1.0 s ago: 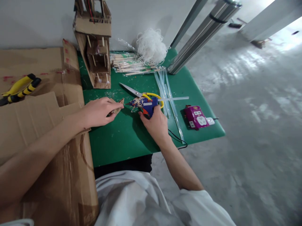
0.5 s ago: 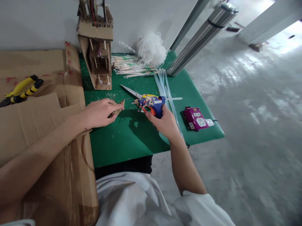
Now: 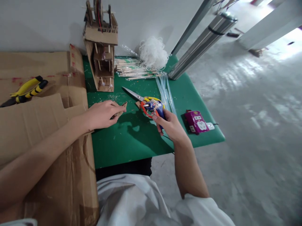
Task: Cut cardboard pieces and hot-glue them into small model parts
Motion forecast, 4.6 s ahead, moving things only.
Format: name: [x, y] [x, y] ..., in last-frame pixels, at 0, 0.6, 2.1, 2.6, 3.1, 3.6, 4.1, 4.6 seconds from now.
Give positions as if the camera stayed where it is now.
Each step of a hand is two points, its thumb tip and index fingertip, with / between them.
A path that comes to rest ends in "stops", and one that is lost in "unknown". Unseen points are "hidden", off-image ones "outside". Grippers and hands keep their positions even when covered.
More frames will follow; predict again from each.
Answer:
blue hot glue gun: [157, 109] [155, 86] [153, 90] [174, 88] [163, 94] [162, 95] stops
small folded cardboard piece: [120, 110] [120, 110] [117, 109] [115, 109] [115, 109] [117, 108] [114, 109] [110, 110]
left hand: [117, 116]/[125, 111] [117, 116]/[126, 111] [121, 107]/[121, 102] [151, 157]/[149, 160] [142, 194]/[134, 185] [118, 109]/[114, 99] [106, 102]/[105, 98] [106, 97]/[106, 97]
right hand: [151, 116]/[155, 117] [147, 94]/[151, 95] [144, 98]/[152, 101] [163, 97]/[169, 100] [154, 102]/[159, 102] [153, 103]/[158, 100] stops

